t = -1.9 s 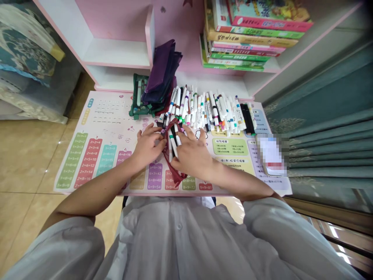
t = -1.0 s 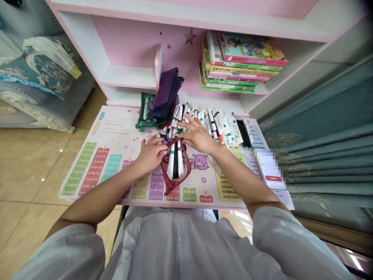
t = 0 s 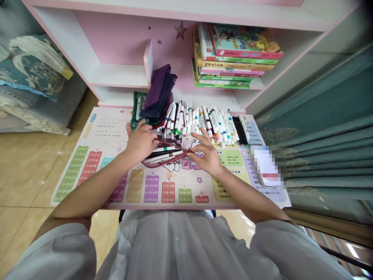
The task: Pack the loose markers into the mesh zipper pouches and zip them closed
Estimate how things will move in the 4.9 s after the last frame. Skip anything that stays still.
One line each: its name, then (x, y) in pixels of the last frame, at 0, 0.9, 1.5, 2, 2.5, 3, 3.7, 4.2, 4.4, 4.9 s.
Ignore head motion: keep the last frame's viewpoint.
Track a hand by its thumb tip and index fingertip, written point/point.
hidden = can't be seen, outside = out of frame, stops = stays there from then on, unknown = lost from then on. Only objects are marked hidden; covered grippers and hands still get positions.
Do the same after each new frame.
red mesh zipper pouch: (165, 155) (156, 152) (154, 151) (153, 151) (152, 152) (151, 151) (161, 152) (162, 152) (163, 152) (174, 155)
left hand: (156, 141)/(158, 144) (190, 153)/(189, 158) (189, 151)/(188, 155) (186, 155)/(184, 158) (183, 154)/(182, 159) (179, 152)/(177, 157) (176, 151)/(175, 157) (174, 150)/(173, 156) stops

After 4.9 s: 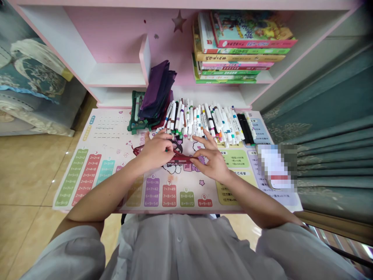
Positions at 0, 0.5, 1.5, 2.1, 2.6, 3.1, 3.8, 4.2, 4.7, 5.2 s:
red mesh zipper pouch: (174, 157) (173, 157) (168, 156) (166, 156) stops
left hand: (170, 152)/(170, 158) (168, 153)/(168, 159) (161, 151)/(161, 158) (158, 151)/(158, 158) (155, 150)/(154, 157) (151, 149)/(150, 156) (146, 148)/(145, 154) (144, 147)/(143, 154) (141, 146)/(139, 153) (137, 145)/(135, 151)

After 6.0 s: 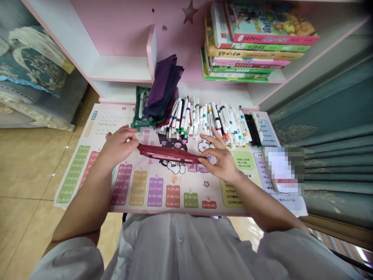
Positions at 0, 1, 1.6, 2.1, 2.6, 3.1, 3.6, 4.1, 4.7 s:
red mesh zipper pouch: (170, 155) (175, 156) (165, 150) (117, 118) (126, 108) stops
purple mesh zipper pouch: (161, 80) (161, 80) (161, 80) (161, 80) (161, 80) (161, 80) (162, 79) (162, 77) (172, 144)
left hand: (134, 141)/(136, 147) (166, 160)/(166, 147) (155, 161)/(147, 154) (120, 116)/(113, 125) (128, 100)/(121, 106) (126, 97)/(119, 100) (162, 96)/(151, 99) (152, 90)/(150, 94) (142, 148)/(141, 151)
right hand: (200, 157)/(203, 161) (199, 156)/(201, 160) (197, 161)/(198, 153) (199, 155)/(199, 149) (196, 156)/(196, 151) (183, 157)/(182, 154) (190, 153)/(189, 150) (189, 153)/(188, 149) (202, 143)/(218, 124)

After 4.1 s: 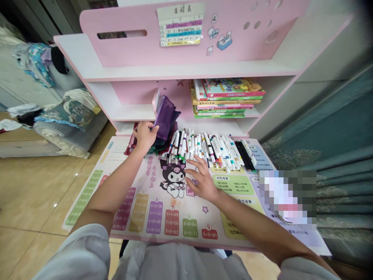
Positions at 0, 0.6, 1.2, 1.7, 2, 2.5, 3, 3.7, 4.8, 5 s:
purple mesh zipper pouch: (164, 118) (170, 167) (167, 178) (155, 178) (155, 178) (154, 177) (153, 177) (160, 180) (165, 180) (165, 180)
left hand: (157, 127)/(155, 129) (146, 171)/(146, 174) (149, 175)/(149, 173) (186, 177)/(185, 179) (186, 181)/(185, 184) (182, 182)/(181, 186) (180, 181)/(178, 186) (176, 180)/(175, 185) (172, 178)/(172, 184) (171, 178)/(171, 183)
right hand: (186, 176)/(185, 173) (196, 167)/(205, 151) (188, 179)/(192, 178) (186, 183)/(187, 184) stops

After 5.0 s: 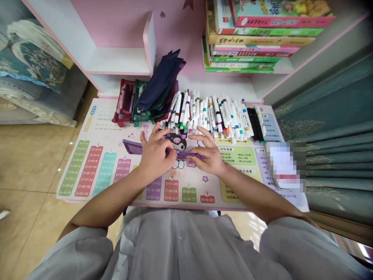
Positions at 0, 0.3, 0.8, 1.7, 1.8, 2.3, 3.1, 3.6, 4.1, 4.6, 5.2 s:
purple mesh zipper pouch: (163, 152) (164, 152) (172, 153) (169, 151) (169, 151) (168, 152) (167, 153) stops
left hand: (170, 150)/(170, 156) (168, 149)/(168, 155) (165, 147)/(165, 153) (160, 146)/(160, 151) (160, 146)/(159, 152) (156, 147)/(155, 153) (149, 147)/(148, 153) (148, 146)/(146, 153) (144, 147)/(143, 152) (140, 147)/(138, 153) (134, 146)/(132, 152)

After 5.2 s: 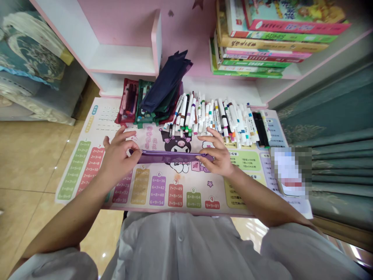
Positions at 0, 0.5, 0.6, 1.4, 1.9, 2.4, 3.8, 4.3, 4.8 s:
purple mesh zipper pouch: (171, 157) (171, 157) (171, 157) (171, 157) (169, 157) (166, 170) (175, 165) (177, 168) (177, 168)
white marker: hidden hidden hidden hidden hidden hidden (192, 116) (182, 157) (177, 155)
left hand: (138, 149)/(137, 156) (136, 149)/(134, 156) (135, 149)/(134, 156) (129, 148)/(127, 153) (126, 148)/(124, 153) (158, 164)/(153, 167) (168, 161)/(162, 173) (171, 164)/(169, 172) (170, 163)/(168, 169)
right hand: (197, 156)/(198, 157) (197, 157)/(198, 157) (197, 156)/(199, 157) (197, 156)/(198, 157) (195, 157)/(197, 158) (198, 156)/(195, 157) (190, 122)/(192, 125) (181, 166)/(187, 172) (175, 160)/(177, 158)

